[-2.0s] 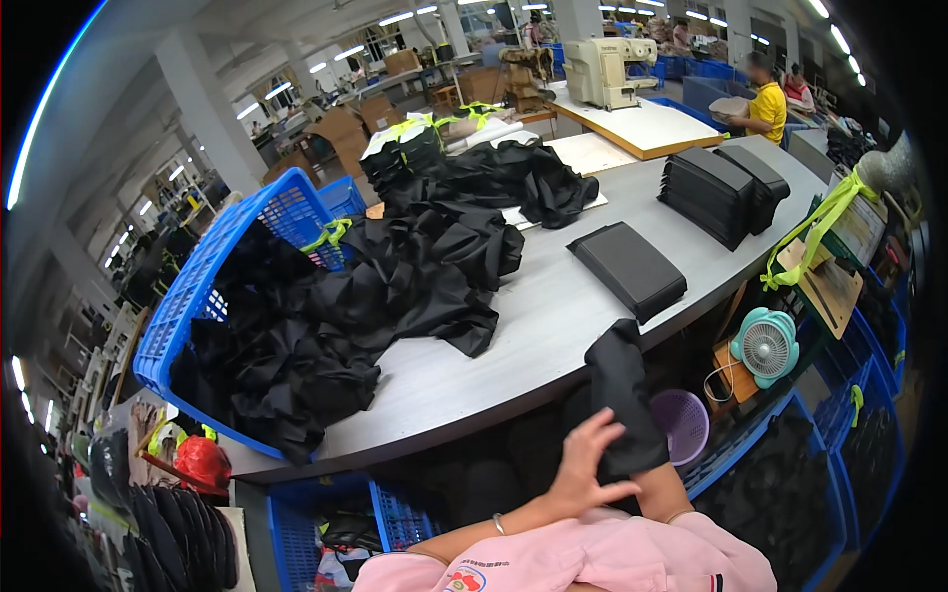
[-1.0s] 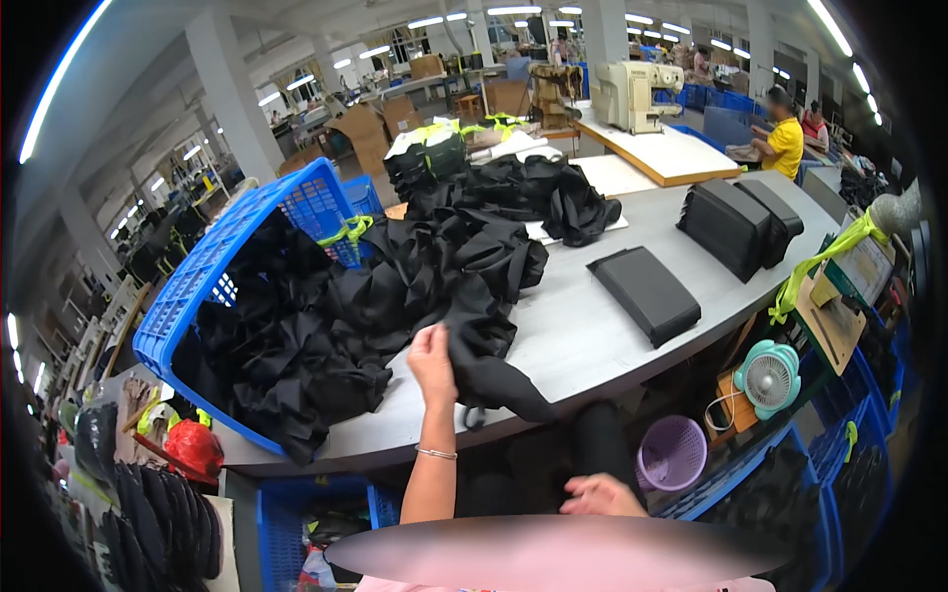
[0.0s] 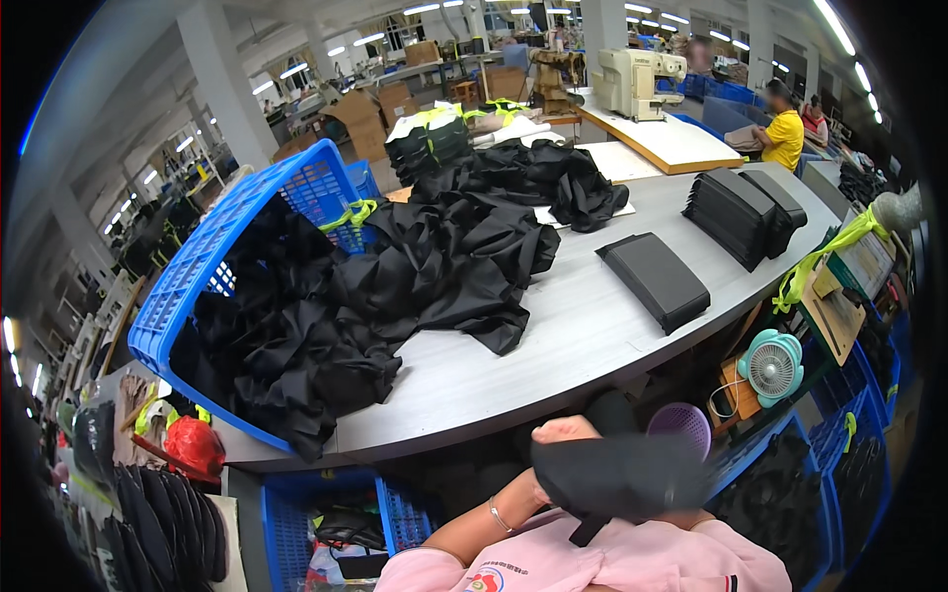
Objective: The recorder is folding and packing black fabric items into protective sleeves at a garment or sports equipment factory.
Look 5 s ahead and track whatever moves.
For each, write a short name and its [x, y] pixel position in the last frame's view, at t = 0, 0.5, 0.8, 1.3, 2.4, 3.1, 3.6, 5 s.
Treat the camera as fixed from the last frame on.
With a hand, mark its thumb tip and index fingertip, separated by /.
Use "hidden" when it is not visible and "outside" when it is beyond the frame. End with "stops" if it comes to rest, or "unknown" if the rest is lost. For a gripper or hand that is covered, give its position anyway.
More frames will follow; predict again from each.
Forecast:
black fabric sleeve with straps: [619, 477] [519, 429] [539, 445] [529, 446] [546, 444] [554, 411] [556, 385] [570, 314]
left hand: [580, 454]/[593, 463] [586, 401]/[591, 369] [572, 410]/[573, 381] [524, 447]/[535, 434] [568, 442]/[569, 414] [552, 424]/[555, 402] [530, 411]/[535, 404] [520, 349]/[525, 338]
right hand: [540, 432]/[544, 447] [569, 426]/[561, 422] [569, 421]/[586, 385] [599, 417]/[585, 416] [598, 427]/[592, 423] [604, 387]/[601, 394] [618, 344]/[615, 340] [626, 328]/[628, 323]

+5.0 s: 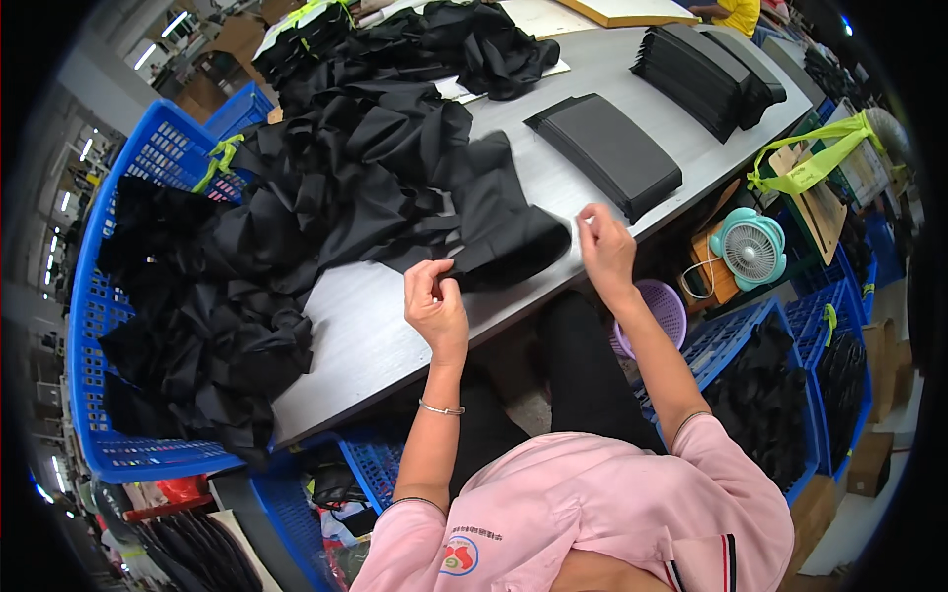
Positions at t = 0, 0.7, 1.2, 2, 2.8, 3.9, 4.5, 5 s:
black fabric sleeve with straps: [499, 219] [518, 215] [518, 215] [518, 215] [518, 215] [564, 252] [566, 269] [564, 272]
dark gray insert panel: [607, 148] [607, 148] [620, 136] [458, 335] [544, 353] hidden [588, 354] [588, 354]
left hand: [442, 276]/[444, 262] [497, 269]/[478, 242] [516, 311]/[507, 289] [509, 387]/[518, 318] [567, 363]/[566, 337] [598, 363]/[612, 317] [569, 361]/[545, 310] [555, 366]/[557, 317]
right hand: [579, 223]/[581, 217] [595, 218]/[603, 192] [626, 159]/[634, 163] [555, 375]/[557, 378] [578, 404]/[579, 368] [574, 309]/[571, 294] [601, 286]/[572, 271] [601, 292]/[573, 280]

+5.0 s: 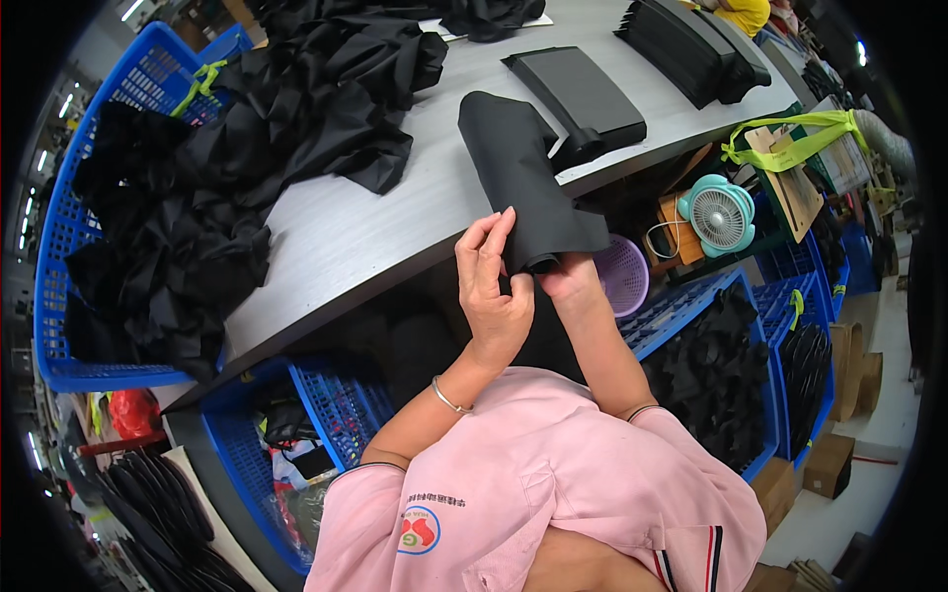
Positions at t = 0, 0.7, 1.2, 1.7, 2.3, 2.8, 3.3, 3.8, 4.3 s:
black fabric sleeve with straps: [523, 182] [522, 168] [504, 172] [500, 176] [497, 198] [495, 245] [508, 271] [505, 274] [494, 277]
left hand: [508, 272]/[512, 213] [493, 260]/[471, 216] [462, 251]/[463, 227] [500, 272]/[509, 261] [501, 297]/[506, 281] [480, 265]/[477, 253] [483, 272]/[484, 254] [456, 277]/[482, 271] [445, 265]/[480, 261]
right hand: [560, 207]/[533, 195] [524, 208]/[526, 189] [493, 221]/[492, 201] [489, 255]/[485, 234] [492, 276]/[493, 269] [561, 268]/[559, 262] [539, 274]/[525, 268] [535, 286]/[535, 283] [525, 287]/[526, 265]

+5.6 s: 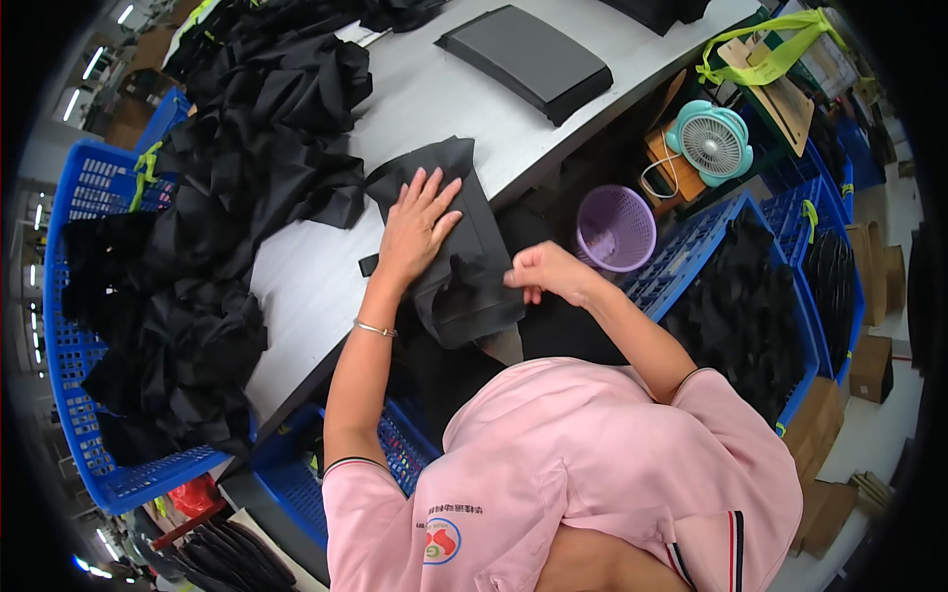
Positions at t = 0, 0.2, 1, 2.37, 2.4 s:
black fabric sleeve with straps: [452, 244] [448, 241] [457, 220] hidden hidden
left hand: [459, 215]/[459, 181] [456, 209]/[444, 170] [436, 193]/[411, 162] [546, 466]/[535, 480] [547, 456]/[542, 471]
right hand: [507, 281]/[518, 289] [536, 313]/[529, 304] [515, 278]/[518, 242] [621, 257]/[621, 240] [598, 244]/[595, 229]

